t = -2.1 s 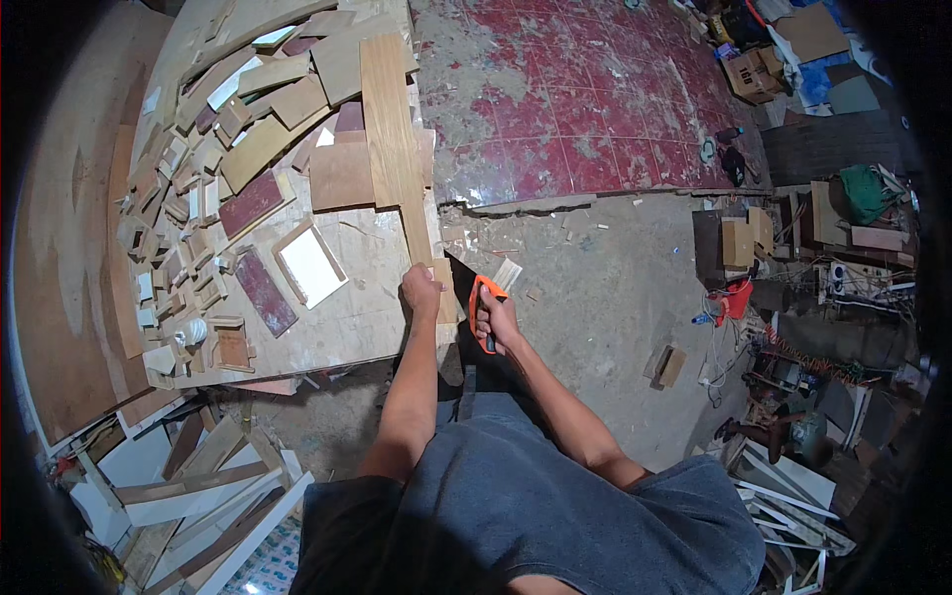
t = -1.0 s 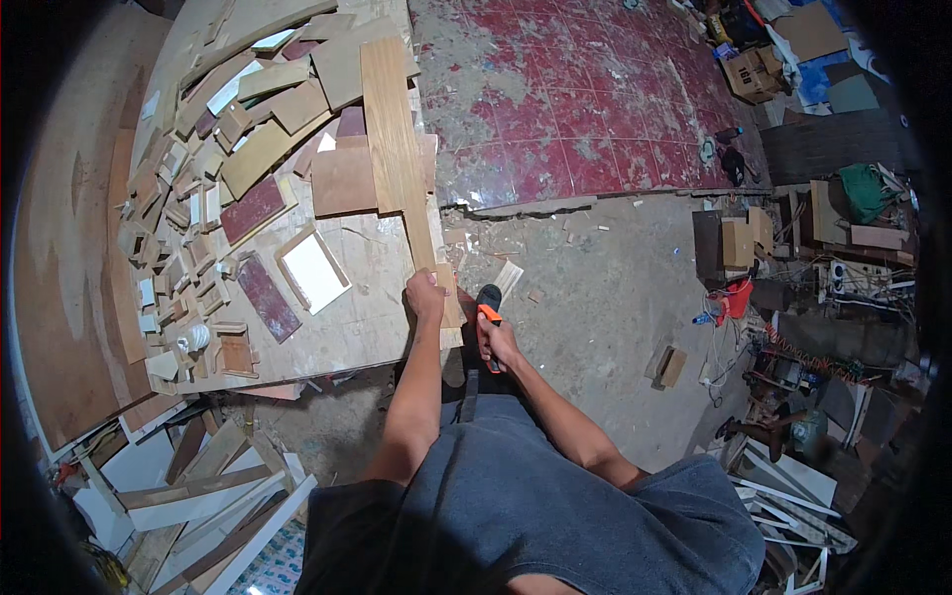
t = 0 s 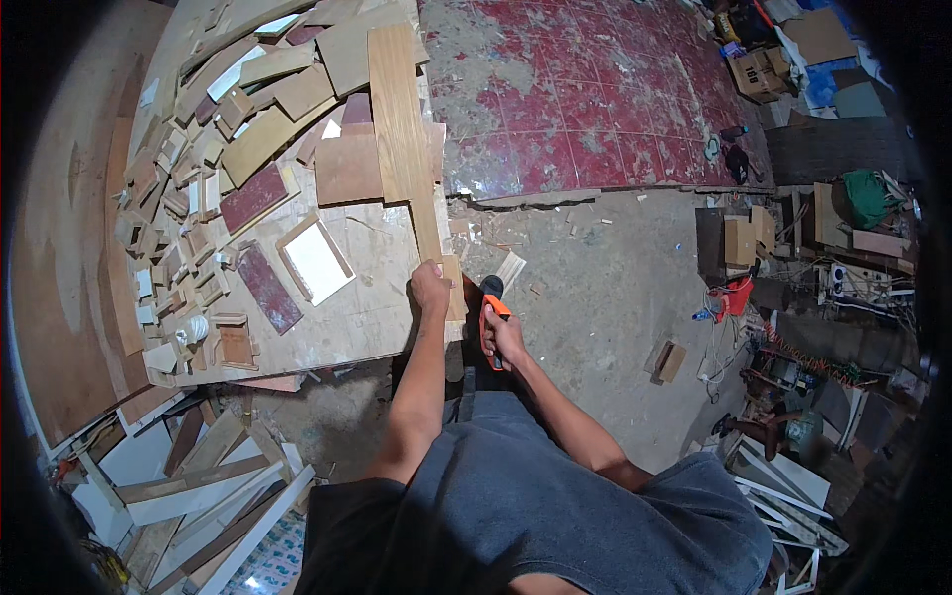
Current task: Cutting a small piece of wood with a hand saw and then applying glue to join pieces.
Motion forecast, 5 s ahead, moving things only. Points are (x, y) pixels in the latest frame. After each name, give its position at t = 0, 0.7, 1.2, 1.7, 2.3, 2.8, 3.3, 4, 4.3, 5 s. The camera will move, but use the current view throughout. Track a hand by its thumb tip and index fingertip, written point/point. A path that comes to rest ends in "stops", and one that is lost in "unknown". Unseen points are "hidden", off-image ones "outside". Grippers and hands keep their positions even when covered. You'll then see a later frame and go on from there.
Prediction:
hand saw with orange handle: (488, 309) (509, 319) (514, 315) (520, 299) (520, 299) (487, 291) (506, 292) (506, 298) (503, 306) (501, 307)
small flat light wood piece: (454, 287) (455, 273) (453, 273) (438, 289) (418, 302) (455, 321) (470, 319) (476, 332) stops
left hand: (452, 283)/(436, 277) (456, 283)/(444, 268) (465, 298)/(446, 270) (424, 310)/(428, 289) (406, 307)/(409, 300) (444, 317)/(454, 313) (443, 337)/(441, 328) (448, 339)/(444, 341) (419, 323)/(422, 327) (453, 339)/(452, 335)
right hand: (486, 306)/(489, 325) (509, 311)/(513, 327) (513, 312)/(516, 329) (518, 299)/(522, 315) (519, 292)/(523, 312) (476, 298)/(490, 312) (483, 304)/(494, 311) (489, 316)/(497, 326) (485, 320)/(493, 328) (483, 322)/(489, 330)

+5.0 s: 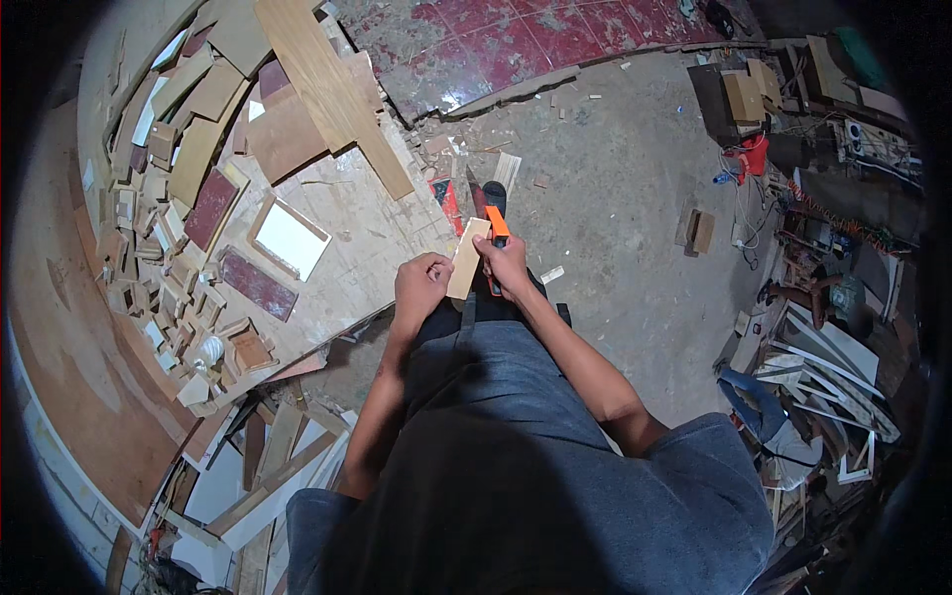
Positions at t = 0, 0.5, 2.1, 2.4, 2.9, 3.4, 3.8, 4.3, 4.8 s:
hand saw with orange handle: (491, 217) (490, 221) (495, 223) (495, 218) (475, 215) (465, 222) (456, 232) (459, 227) (466, 212)
small flat light wood piece: (467, 259) (466, 262) (425, 226) (446, 227) stops
left hand: (449, 267)/(447, 263) (443, 265)/(443, 267) (432, 227)/(406, 223) (446, 225)/(418, 215) (445, 226)/(422, 197) (445, 224)/(425, 197) (436, 206)/(423, 208) (442, 224)/(421, 202) (439, 219)/(423, 202)
right hand: (475, 239)/(485, 246) (475, 244)/(484, 250) (490, 258)/(493, 255) (490, 257)/(495, 260) (474, 267)/(498, 263) (463, 271)/(490, 269) (453, 286)/(469, 282) (455, 280)/(474, 279) (463, 244)/(485, 245)

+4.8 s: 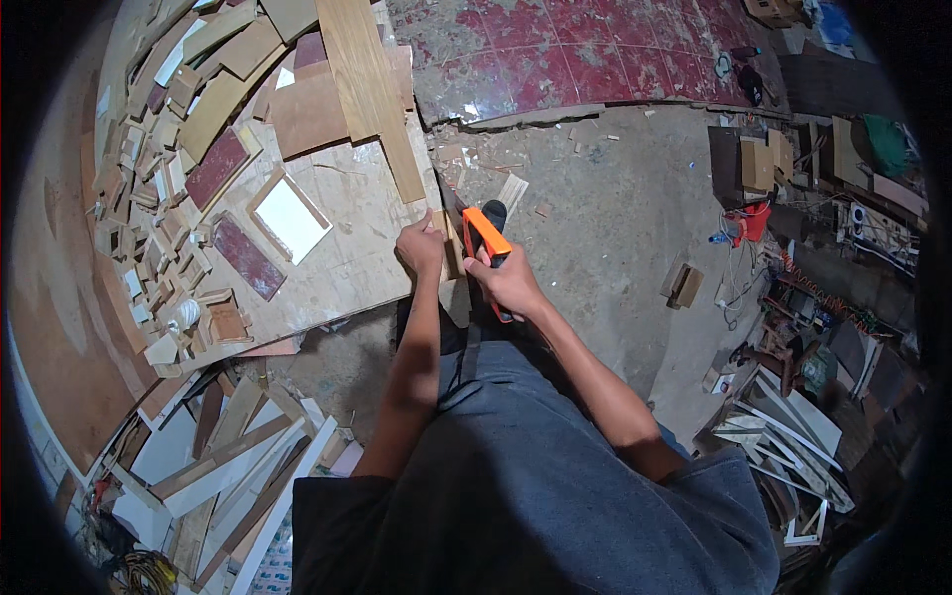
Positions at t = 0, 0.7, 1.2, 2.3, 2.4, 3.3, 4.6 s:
hand saw with orange handle: (476, 232) (444, 229) (470, 228) (460, 211) (469, 211) (463, 214) (462, 215)
left hand: (442, 230)/(430, 211) (441, 216)/(433, 221) (434, 226)/(428, 210) (435, 207)/(429, 213) (447, 203)/(442, 222) stops
right hand: (467, 263)/(488, 269) (428, 266)/(439, 267) (457, 242)/(470, 263) (455, 205)/(463, 229) (465, 208)/(470, 236) (457, 213)/(464, 237) (454, 214)/(464, 236)

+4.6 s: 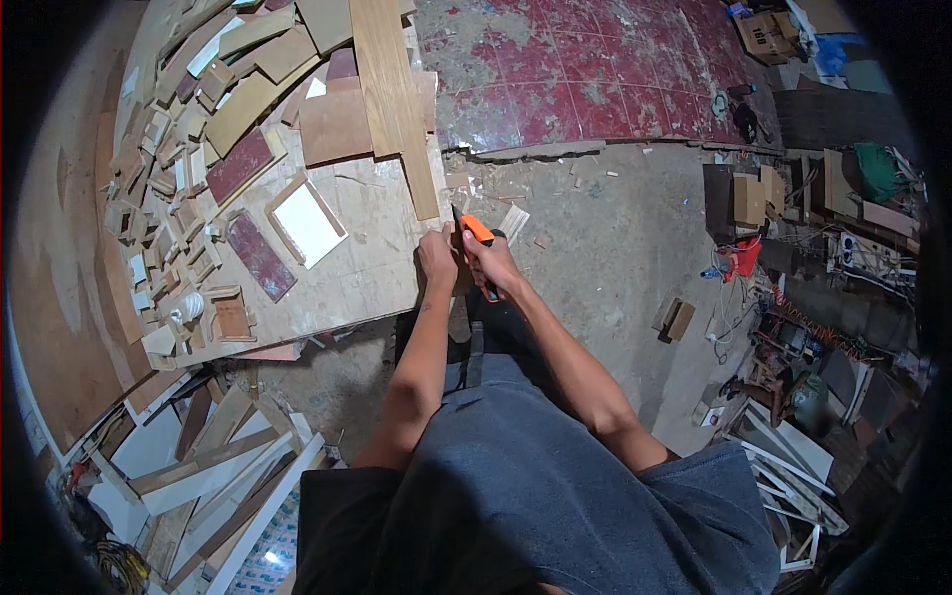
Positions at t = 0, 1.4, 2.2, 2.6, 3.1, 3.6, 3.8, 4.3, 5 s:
hand saw with orange handle: (472, 234) (470, 243) (475, 250) (482, 253) (482, 250) (483, 251) (486, 247) (484, 245) (479, 257)
left hand: (451, 223)/(444, 246) (453, 231)/(443, 245) (451, 232)/(438, 247) (449, 253)/(447, 224) stops
right hand: (465, 232)/(473, 253) (463, 246)/(471, 265) (471, 254)/(475, 276) (483, 247)/(490, 267) (476, 247)/(483, 267) (478, 266)/(481, 284) (484, 251)/(490, 272) (484, 249)/(494, 273) (475, 259)/(485, 278)

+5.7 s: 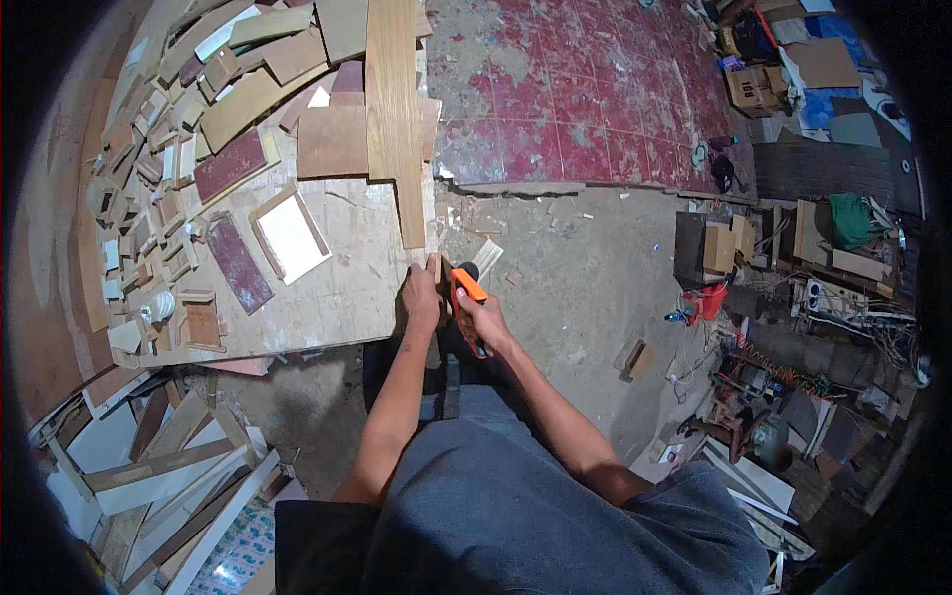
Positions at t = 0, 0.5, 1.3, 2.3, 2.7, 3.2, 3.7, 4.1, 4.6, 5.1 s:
hand saw with orange handle: (464, 290) (464, 287) (468, 283) (479, 291) (476, 299) (465, 289) (473, 301) (470, 295) (477, 275) (476, 285)
right hand: (459, 290)/(465, 313) (460, 284)/(465, 307) (468, 274)/(473, 292) (485, 283)/(492, 305) (468, 311)/(483, 324) (449, 297)/(459, 299) (463, 315)/(481, 325) (460, 301)/(476, 309) (470, 308)/(485, 320) (460, 292)/(467, 297)

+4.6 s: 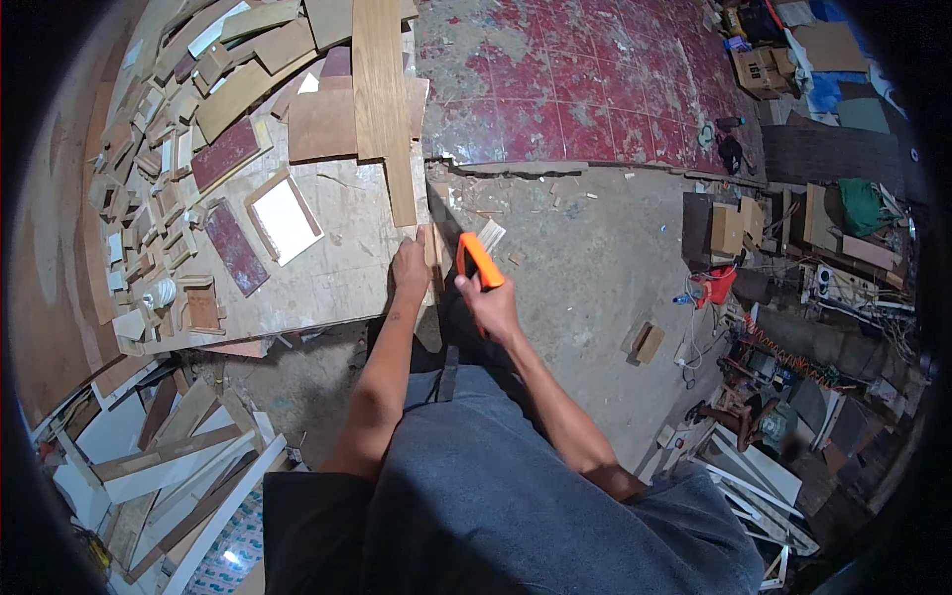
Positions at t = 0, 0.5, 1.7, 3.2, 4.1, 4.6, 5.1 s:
hand saw with orange handle: (467, 250) (472, 262) (448, 275) (451, 282) (477, 281) (464, 276) (481, 276)
small flat light wood piece: (431, 254) (431, 259) (426, 261) (427, 256) (453, 250) (421, 259) (427, 275)
left hand: (426, 270)/(416, 227) (430, 280)/(419, 230) (427, 281)/(413, 231) (428, 281)/(418, 222) (451, 274)/(448, 213) (425, 281)/(407, 232) (415, 275)/(408, 248)
right hand: (459, 283)/(475, 295) (456, 270)/(463, 275) (437, 286)/(439, 290) (442, 284)/(444, 292) (464, 291)/(464, 291) (460, 297)/(464, 300) (477, 308)/(482, 302)

